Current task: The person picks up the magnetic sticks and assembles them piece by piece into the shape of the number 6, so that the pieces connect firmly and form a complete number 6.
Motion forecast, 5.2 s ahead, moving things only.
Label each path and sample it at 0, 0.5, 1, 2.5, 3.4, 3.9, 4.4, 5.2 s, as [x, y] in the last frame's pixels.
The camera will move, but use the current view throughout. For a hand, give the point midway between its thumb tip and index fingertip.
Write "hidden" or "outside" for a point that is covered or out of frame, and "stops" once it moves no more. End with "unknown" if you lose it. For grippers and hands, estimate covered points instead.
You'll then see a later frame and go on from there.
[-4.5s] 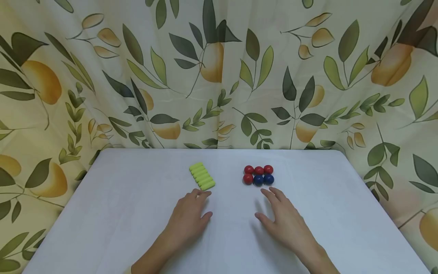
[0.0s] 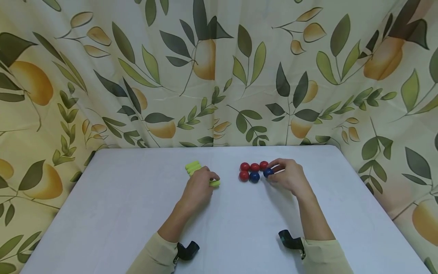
lime green magnetic stick: [213, 183] [218, 183] [224, 186] [230, 188] stops
blue magnetic ball: [268, 173] [262, 176] [250, 184] [242, 188] stops
left hand: [222, 184] [228, 184] [233, 185] [238, 187] [239, 187] [237, 188] [237, 187] [226, 182]
right hand: [274, 172] [268, 176] [257, 184] [250, 187] stops

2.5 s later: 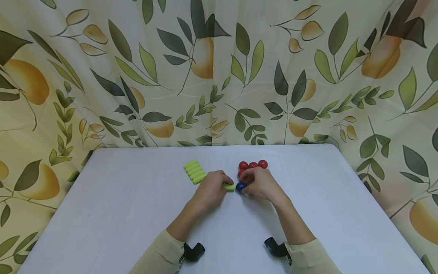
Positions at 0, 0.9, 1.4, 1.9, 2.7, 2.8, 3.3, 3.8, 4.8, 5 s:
left hand: [237, 186] [237, 186] [236, 187] [235, 186] [225, 181] [224, 180] [232, 171] [245, 163] [251, 165] [250, 164]

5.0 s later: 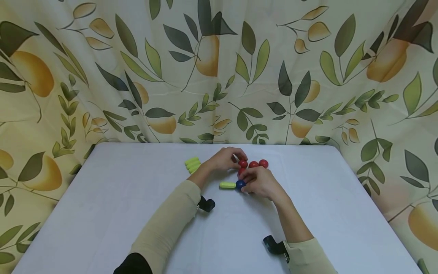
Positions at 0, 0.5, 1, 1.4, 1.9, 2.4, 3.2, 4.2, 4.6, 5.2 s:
red magnetic ball: [243, 164] [238, 163] [231, 164] [224, 169] [214, 177] [211, 182] [212, 185] stops
left hand: [251, 163] [247, 163] [240, 164] [233, 170] [222, 178] [220, 183] [222, 186] stops

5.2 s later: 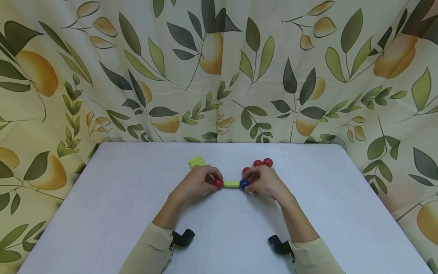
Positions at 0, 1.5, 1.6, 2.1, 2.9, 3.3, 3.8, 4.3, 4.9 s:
left hand: [228, 185] [218, 176] [217, 175] [217, 174] [217, 176] [216, 175] [216, 175] [213, 175] [218, 179]

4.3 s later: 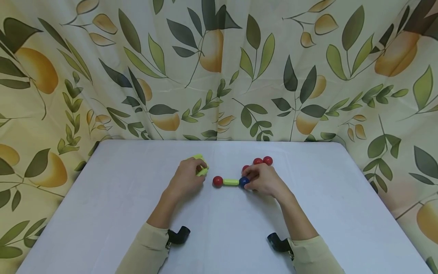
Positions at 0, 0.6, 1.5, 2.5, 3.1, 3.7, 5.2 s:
lime green magnetic stick: [203, 172] [209, 178] [216, 197] stops
left hand: [213, 173] [218, 177] [224, 193] stops

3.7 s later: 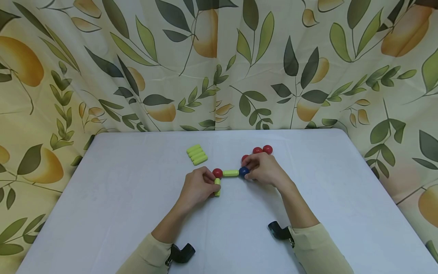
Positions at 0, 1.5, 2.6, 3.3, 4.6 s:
left hand: [224, 184] [225, 182] [222, 181] [225, 169] [227, 172]

